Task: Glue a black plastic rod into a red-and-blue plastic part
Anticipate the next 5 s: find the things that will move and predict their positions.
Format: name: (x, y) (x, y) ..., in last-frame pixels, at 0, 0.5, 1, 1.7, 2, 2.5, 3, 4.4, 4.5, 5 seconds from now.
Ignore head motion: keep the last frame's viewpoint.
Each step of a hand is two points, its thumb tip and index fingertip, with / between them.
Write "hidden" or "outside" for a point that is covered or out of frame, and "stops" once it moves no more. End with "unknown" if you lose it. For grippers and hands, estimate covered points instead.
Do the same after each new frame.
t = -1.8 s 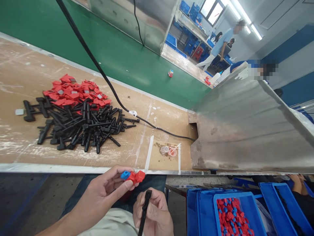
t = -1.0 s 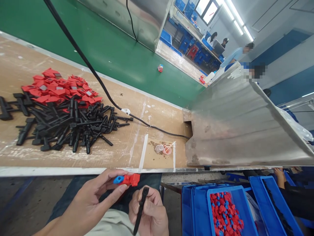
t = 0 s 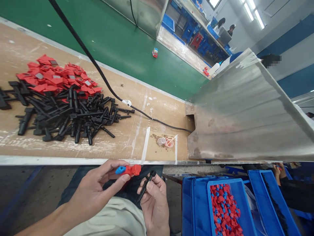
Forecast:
red-and-blue plastic part: (129, 170) (128, 175) (124, 180) (128, 177) (127, 179) (108, 191) (112, 195) (117, 186) stops
black plastic rod: (146, 186) (144, 192) (143, 201) (142, 203) (141, 204) (141, 209) (137, 209) (141, 203) (141, 205) (154, 196)
left hand: (127, 176)/(126, 167) (123, 178)/(128, 173) (126, 181)/(123, 175) (131, 181)/(127, 174) (127, 182)/(126, 173) (116, 176)/(129, 181) (127, 171)/(130, 190) (127, 166)/(131, 179) stops
right hand: (147, 182)/(145, 179) (145, 189)/(144, 186) (144, 201)/(143, 192) (143, 205)/(139, 194) (141, 208)/(137, 196) (139, 223)/(137, 209) (135, 220)/(135, 206) (141, 206)/(137, 195) (141, 204)/(139, 188) (150, 202)/(149, 190)

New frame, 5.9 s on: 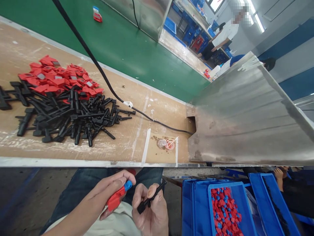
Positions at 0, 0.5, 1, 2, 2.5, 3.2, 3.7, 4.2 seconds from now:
red-and-blue plastic part: (119, 195) (119, 195) (119, 196) (123, 190) (129, 194) (133, 185) (123, 163) hidden
black plastic rod: (151, 197) (149, 189) (143, 186) (154, 186) (148, 198) (153, 183) (157, 180) (145, 147)
left hand: (127, 174)/(131, 186) (130, 173)/(132, 184) (127, 175)/(129, 184) (136, 175)/(135, 183) (142, 181)/(132, 195) (135, 193)/(137, 183) (120, 169)/(125, 164) unknown
right hand: (156, 196)/(150, 196) (148, 200)/(141, 195) (139, 200)/(132, 192) (148, 200)/(140, 195) (139, 208)/(132, 202) (147, 195)/(139, 189) (148, 185)/(143, 180) (147, 152)/(142, 147)

